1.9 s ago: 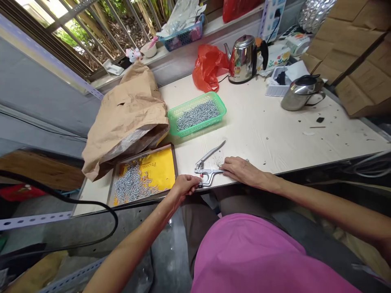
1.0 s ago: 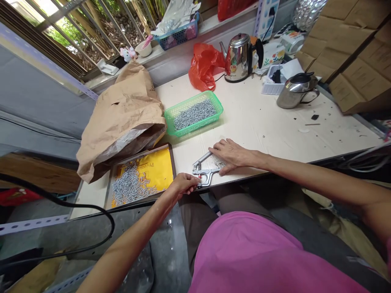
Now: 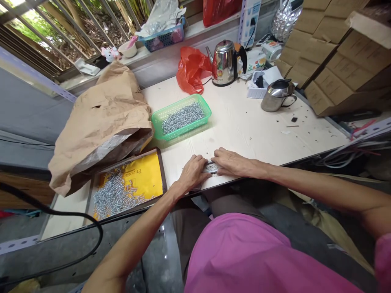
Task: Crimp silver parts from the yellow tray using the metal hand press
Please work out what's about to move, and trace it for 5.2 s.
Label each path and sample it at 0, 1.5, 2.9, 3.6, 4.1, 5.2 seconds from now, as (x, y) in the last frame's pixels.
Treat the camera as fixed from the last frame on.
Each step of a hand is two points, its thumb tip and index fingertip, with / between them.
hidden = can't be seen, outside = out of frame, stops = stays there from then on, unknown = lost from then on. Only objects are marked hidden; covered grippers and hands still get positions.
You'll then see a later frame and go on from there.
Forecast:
metal hand press: (208, 168) (194, 175) (195, 178) (197, 173) (197, 174) (207, 165)
small silver part: hidden hidden (151, 177) (190, 183) (191, 184) hidden
left hand: (211, 173)/(209, 164) (221, 194)/(220, 184) (151, 177)/(151, 180) (193, 183)/(189, 188) (195, 185)/(189, 190) (209, 172)/(206, 160)
right hand: (219, 171)/(216, 166) (179, 186)/(181, 187) (211, 179)/(211, 179) (211, 170)/(213, 173) (213, 177)/(199, 154) (216, 170)/(214, 161)

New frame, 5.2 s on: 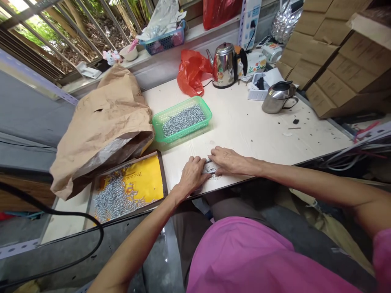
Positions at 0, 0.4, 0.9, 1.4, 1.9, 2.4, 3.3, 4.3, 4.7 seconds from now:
metal hand press: (208, 168) (208, 169) (196, 177) (199, 179) (197, 181) (197, 181) (196, 178) (197, 176) (207, 172)
left hand: (210, 175)/(207, 163) (210, 170)/(207, 168) (227, 189)/(224, 176) (232, 197)/(225, 181) (132, 187)/(139, 183) (130, 187)/(132, 192) (192, 187)/(190, 194) (190, 183)/(188, 185) (208, 180)/(206, 161)
right hand: (217, 173)/(215, 164) (213, 166)/(214, 165) (210, 152)/(211, 152) (186, 196)/(189, 196) (180, 126)/(176, 114) (203, 168)/(199, 168) (209, 180)/(208, 179) (209, 177)/(201, 167) (217, 179)/(209, 161)

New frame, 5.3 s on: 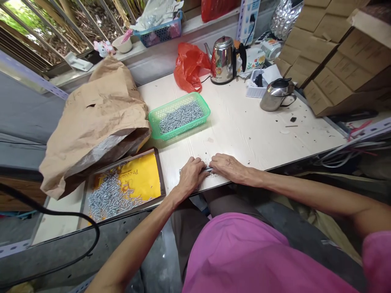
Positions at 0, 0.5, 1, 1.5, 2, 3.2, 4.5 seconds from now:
metal hand press: (207, 170) (191, 176) (182, 182) (182, 182) (188, 179) (194, 176) (203, 169)
small silver part: hidden hidden hidden hidden (175, 182) (187, 185) hidden
left hand: (209, 173)/(206, 169) (222, 187)/(220, 173) (217, 221)/(219, 214) (122, 191)/(128, 193) (176, 182)/(176, 185) (191, 187)/(185, 194) (205, 177)/(202, 161)
right hand: (212, 169)/(214, 170) (204, 149)/(206, 149) (185, 195)/(187, 194) (171, 128)/(165, 123) (203, 179)/(202, 175) (208, 181)/(196, 157) (213, 176)/(210, 163)

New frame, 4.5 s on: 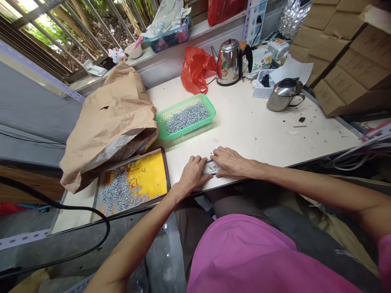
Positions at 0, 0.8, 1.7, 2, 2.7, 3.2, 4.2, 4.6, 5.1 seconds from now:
metal hand press: (208, 168) (208, 171) (198, 177) (195, 181) (196, 177) (198, 176) (197, 176) (197, 175) (209, 171)
small silver part: hidden hidden hidden hidden (161, 176) (190, 183) (190, 185) (192, 182) hidden
left hand: (210, 176)/(207, 161) (211, 178)/(211, 166) (226, 197)/(222, 180) (139, 181)/(144, 178) (160, 177)/(162, 177) (191, 183)/(189, 190) (191, 185)/(186, 194) (192, 182)/(190, 180) (207, 178)/(208, 165)
right hand: (218, 175)/(215, 163) (213, 170)/(214, 162) (175, 182)/(178, 184) (169, 122)/(166, 115) (209, 180)/(208, 177) (210, 179)/(210, 178) (210, 179)/(202, 162) (211, 177)/(202, 166) (219, 177)/(215, 166)

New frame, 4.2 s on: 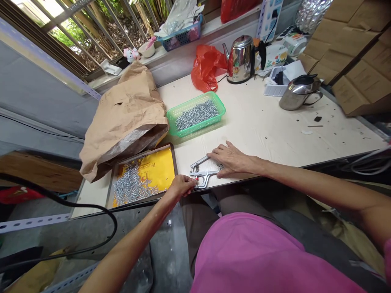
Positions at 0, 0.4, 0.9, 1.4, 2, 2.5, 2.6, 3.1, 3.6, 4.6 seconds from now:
metal hand press: (205, 172) (205, 171) (216, 167) (215, 165) (203, 171) (203, 172) (202, 174) (203, 175) (203, 175) (204, 172)
small silver part: (197, 180) (199, 177) hidden hidden hidden hidden (171, 177) hidden hidden hidden
small silver part: hidden hidden hidden hidden hidden hidden hidden hidden (159, 179) (197, 179)
left hand: (198, 180)/(194, 188) (200, 177)/(197, 176) (214, 175)/(215, 161) (213, 168)/(213, 164) (236, 187)/(233, 170) (238, 193)/(232, 174) (232, 191)/(229, 175) (147, 184)/(151, 185) (158, 180)/(159, 182) (198, 181)/(197, 185)
right hand: (218, 176)/(210, 158) (218, 174)/(210, 162) (226, 174)/(222, 163) (220, 164)/(221, 163) (212, 145)/(212, 145) (184, 188)/(188, 191) (172, 176)/(173, 180) (197, 138)/(192, 131) (212, 161)/(207, 160) (219, 174)/(216, 173)

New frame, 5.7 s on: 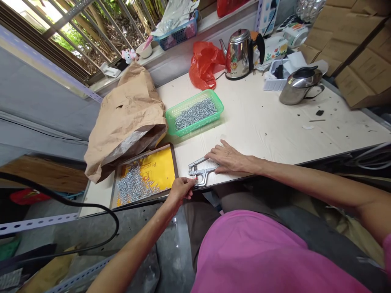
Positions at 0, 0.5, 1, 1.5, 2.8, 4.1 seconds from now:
metal hand press: (203, 169) (212, 166) (215, 165) (213, 164) (200, 170) (202, 167)
small silver part: (196, 179) hidden hidden hidden (169, 135) hidden
left hand: (198, 179)/(195, 187) (213, 171)/(212, 155) (217, 171)/(215, 163) (218, 169)/(215, 158) (218, 170)/(225, 162) (197, 174)/(197, 178)
right hand: (215, 171)/(208, 160) (220, 171)/(210, 152) (222, 168)/(221, 163) (220, 166)/(217, 156) (171, 136)/(170, 138) (218, 165)/(214, 166)

